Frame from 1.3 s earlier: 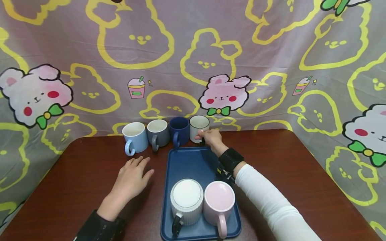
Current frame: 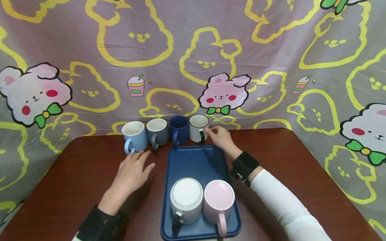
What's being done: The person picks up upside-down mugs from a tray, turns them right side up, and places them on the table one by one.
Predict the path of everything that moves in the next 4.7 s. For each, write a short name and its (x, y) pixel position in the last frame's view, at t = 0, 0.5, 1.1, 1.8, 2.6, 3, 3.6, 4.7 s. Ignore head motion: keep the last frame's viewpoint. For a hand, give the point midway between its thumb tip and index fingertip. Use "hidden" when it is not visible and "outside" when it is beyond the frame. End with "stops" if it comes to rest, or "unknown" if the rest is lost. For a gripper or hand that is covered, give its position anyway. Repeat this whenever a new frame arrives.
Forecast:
pink mug: (218, 203) (218, 203) (218, 203) (218, 203) (218, 203) (218, 203) (219, 201) (217, 194)
left hand: (145, 156) (149, 155) (156, 152) (163, 151) (169, 150) stops
right hand: (199, 130) (207, 135) (213, 146) (221, 171) (223, 212) (219, 220) (213, 218) (214, 211)

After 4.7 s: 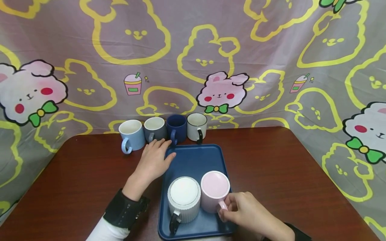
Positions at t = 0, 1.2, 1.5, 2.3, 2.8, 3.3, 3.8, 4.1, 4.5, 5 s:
pink mug: (215, 193) (217, 184) (215, 176) (217, 154) (215, 146) (214, 139) (213, 132) (212, 129) (210, 122) (209, 115)
right hand: (211, 210) (216, 191) (218, 181) (219, 161) (217, 153) (215, 147) (214, 140) (212, 137) (211, 132) (209, 127)

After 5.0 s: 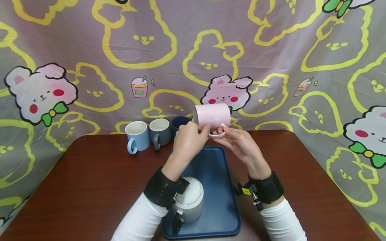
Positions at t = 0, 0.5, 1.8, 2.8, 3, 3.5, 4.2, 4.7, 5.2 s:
pink mug: (212, 117) (212, 116) (214, 111) (216, 108) (218, 108) (219, 109) (220, 113) (220, 117) (221, 122)
left hand: (199, 133) (198, 131) (201, 120) (207, 116) (209, 115) (212, 115) (215, 118) (214, 122) (215, 127)
right hand: (213, 129) (210, 129) (209, 128) (218, 131) (220, 134) (223, 139) (228, 146) (233, 151) (236, 152)

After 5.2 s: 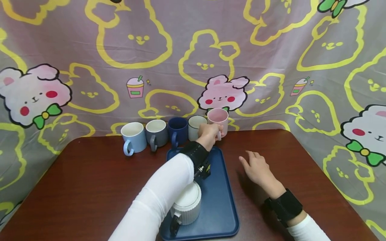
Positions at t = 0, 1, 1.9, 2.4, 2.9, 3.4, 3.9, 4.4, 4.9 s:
left hand: (212, 127) (208, 133) (207, 131) (211, 134) (210, 129) (208, 128) (200, 126) (189, 128) (180, 136)
right hand: (233, 153) (238, 154) (243, 155) (244, 156) (242, 156) (237, 154) (233, 152) (227, 153) (223, 153)

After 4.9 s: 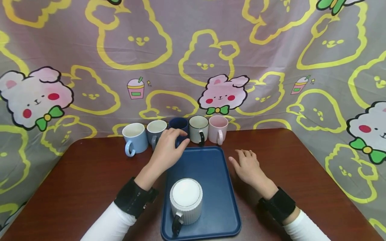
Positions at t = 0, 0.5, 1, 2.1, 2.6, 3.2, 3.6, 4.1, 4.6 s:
white ribbed mug with black handle: (186, 201) (186, 201) (186, 201) (186, 201) (186, 201) (187, 200) (188, 199) (188, 195) (186, 187)
left hand: (181, 137) (174, 150) (170, 162) (163, 188) (166, 209) (173, 215) (173, 215) (173, 210) (170, 199)
right hand: (224, 153) (218, 153) (213, 154) (200, 154) (195, 154) (192, 153) (191, 153) (192, 151) (193, 148)

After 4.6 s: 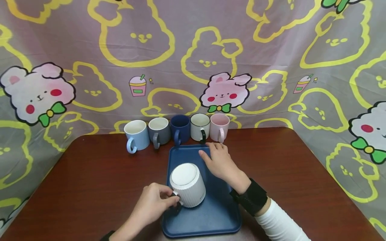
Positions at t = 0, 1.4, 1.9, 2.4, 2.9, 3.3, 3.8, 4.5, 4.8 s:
white ribbed mug with black handle: (188, 185) (181, 149) (180, 140) (184, 133) (187, 126) (192, 124) stops
left hand: (171, 196) (169, 160) (169, 153) (173, 146) (177, 140) (182, 137) stops
right hand: (195, 146) (193, 148) (190, 151) (187, 156) (186, 151) (185, 144) (188, 141) (190, 140) (191, 139)

